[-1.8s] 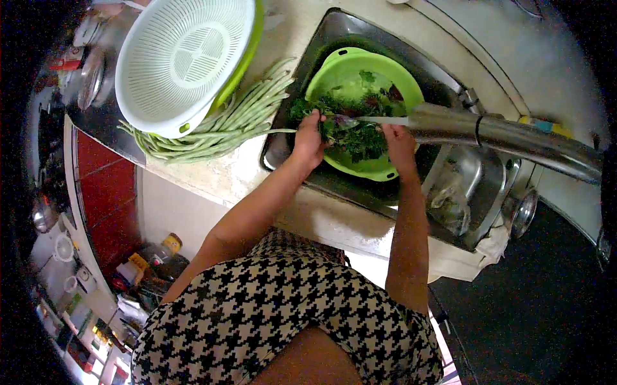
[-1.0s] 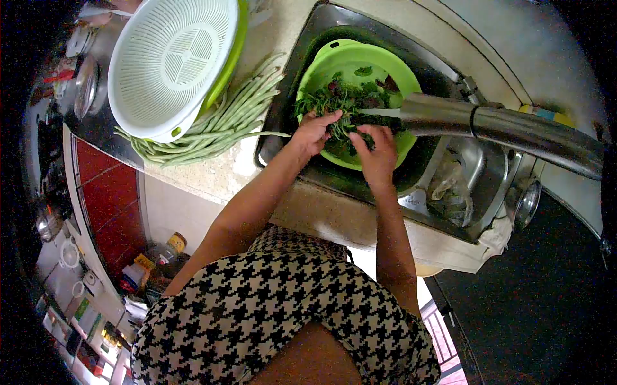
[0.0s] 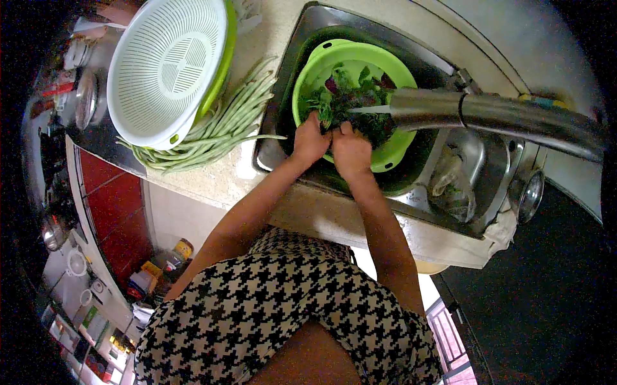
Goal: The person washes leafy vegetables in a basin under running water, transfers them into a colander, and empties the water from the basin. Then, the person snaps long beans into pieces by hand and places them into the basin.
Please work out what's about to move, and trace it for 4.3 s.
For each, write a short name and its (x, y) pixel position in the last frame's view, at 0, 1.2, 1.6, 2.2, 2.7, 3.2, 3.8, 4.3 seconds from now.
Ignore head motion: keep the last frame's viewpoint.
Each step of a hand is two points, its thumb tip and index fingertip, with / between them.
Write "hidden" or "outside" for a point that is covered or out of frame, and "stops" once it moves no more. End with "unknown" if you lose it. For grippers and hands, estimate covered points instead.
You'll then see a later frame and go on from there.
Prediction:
bunch of leafy greens: (345, 110) (349, 100) (346, 95) stops
left hand: (327, 133)/(318, 118) (331, 106)/(346, 96) (356, 130)/(358, 115) (353, 148)/(355, 143) (354, 147)/(354, 143) (344, 160)/(346, 159) (343, 129)/(348, 115) (350, 145)/(347, 140)
right hand: (338, 141)/(341, 139) (373, 116)/(377, 112) (361, 121)/(358, 120) (369, 152)/(364, 136) (366, 132)/(365, 134) (321, 106)/(334, 107) (353, 134)/(357, 128) (353, 140)/(358, 135)

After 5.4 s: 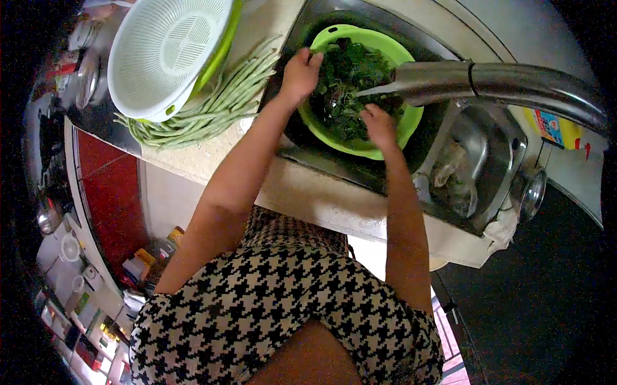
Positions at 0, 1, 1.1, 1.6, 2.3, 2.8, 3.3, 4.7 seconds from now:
left hand: (320, 56)/(316, 56) (350, 114)/(361, 105) (354, 114)/(363, 105) (331, 92)/(337, 86) (364, 115)/(360, 112) (367, 133)/(365, 130) (362, 152)/(357, 148) (367, 141)/(365, 140)
right hand: (361, 112)/(365, 108) (378, 127)/(383, 117) (371, 124)/(383, 112) (400, 110)/(399, 113) (375, 114)/(370, 116) (373, 129)/(371, 127) (376, 150)/(372, 144) (369, 100)/(372, 97)

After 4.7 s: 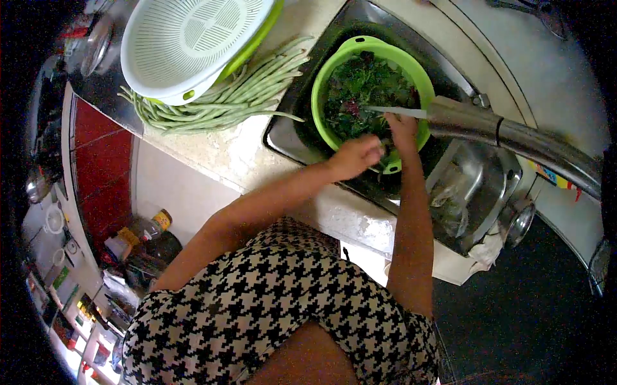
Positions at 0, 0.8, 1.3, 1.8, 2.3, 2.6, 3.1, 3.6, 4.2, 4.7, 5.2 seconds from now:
left hand: (379, 155)/(376, 154) (375, 150)/(371, 142) (376, 142)/(374, 137) (370, 129)/(364, 128) (353, 126)/(352, 127) (349, 119)/(346, 122) (365, 123)/(364, 120) (355, 121)/(357, 118) (363, 147)/(364, 140) (359, 152)/(360, 152) (354, 177)/(354, 173)
right hand: (383, 115)/(385, 112) (385, 146)/(389, 142) (464, 218)/(465, 212) (464, 213)/(459, 207) (411, 151)/(412, 148) (365, 94)/(371, 96) (376, 130)/(377, 129) (376, 114)/(382, 103) (390, 153)/(391, 148) (383, 145)/(379, 142) (353, 95)/(357, 94)

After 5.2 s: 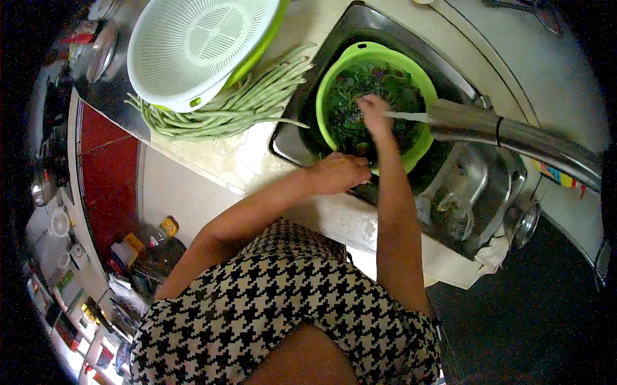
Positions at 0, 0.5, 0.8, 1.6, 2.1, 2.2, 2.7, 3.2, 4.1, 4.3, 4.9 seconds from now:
left hand: (359, 182)/(358, 178) (362, 184)/(366, 176) (358, 175)/(366, 165) (358, 159)/(357, 153) (369, 114)/(383, 85) (366, 112)/(388, 85) (367, 129)/(377, 120) (370, 119)/(375, 105) (373, 117)/(377, 118) (376, 126)/(377, 122) (371, 130)/(372, 129)
right hand: (356, 101)/(360, 100) (345, 102)/(357, 102) (372, 125)/(371, 124) (371, 156)/(372, 148) (422, 168)/(419, 164) (422, 176)/(418, 172) (456, 218)/(454, 215) (451, 196)/(456, 190) (398, 132)/(402, 125) (377, 140)/(384, 129) (380, 131)/(386, 128)

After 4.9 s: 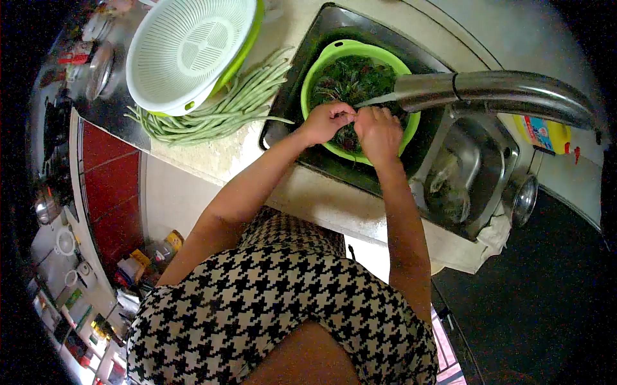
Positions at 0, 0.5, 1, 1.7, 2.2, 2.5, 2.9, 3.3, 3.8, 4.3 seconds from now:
bunch of leafy greens: (355, 90) (355, 90) (355, 90) (355, 90) (355, 90) (355, 90) (376, 113) (364, 100) (358, 92) (360, 94)
left hand: (353, 118)/(354, 117) (341, 78)/(353, 86) (348, 116)/(343, 71) (363, 142)/(364, 138) (376, 129)/(376, 125) (349, 123)/(365, 109) (354, 88)/(343, 73) (330, 122)/(354, 103) (337, 100)/(336, 90) (331, 112)/(337, 83)
right hand: (360, 118)/(366, 115) (364, 139)/(367, 137) (365, 119)/(372, 113) (382, 138)/(381, 137) (449, 189)/(454, 187) (448, 197)/(452, 190) (401, 156)/(401, 151) (374, 138)/(377, 138) (369, 123)/(382, 108) (438, 67)/(447, 55)

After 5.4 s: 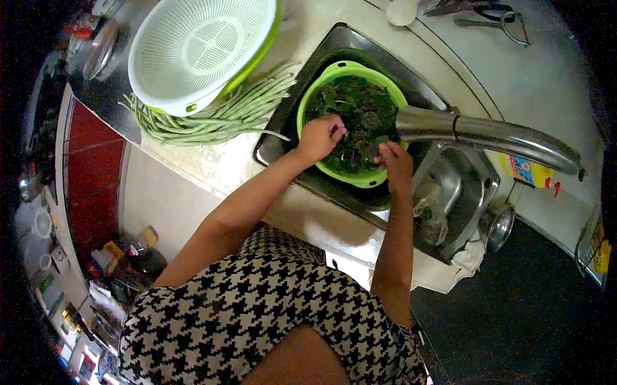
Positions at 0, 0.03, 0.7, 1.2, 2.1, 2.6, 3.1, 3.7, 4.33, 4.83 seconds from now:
bunch of leafy greens: (357, 116) (357, 116) (357, 116) (357, 116) (354, 111) (341, 127) stops
handful of leafy greens: hidden hidden hidden hidden hidden (356, 128) (363, 137) outside (164, 57) (158, 61)
left hand: (343, 133)/(340, 131) (345, 132)/(340, 131) (360, 150)/(361, 145) (343, 137)/(338, 133) (329, 115)/(318, 102) (263, 166)/(264, 147) (216, 173)/(222, 158) (153, 165)/(159, 150) (141, 167)/(144, 157) (127, 157)/(129, 148)
right hand: (381, 145)/(382, 143) (384, 144)/(384, 141) (365, 138)/(374, 135) (403, 174)/(414, 164) (333, 118)/(366, 94) (364, 141)/(373, 126) (378, 148)/(384, 128) unknown

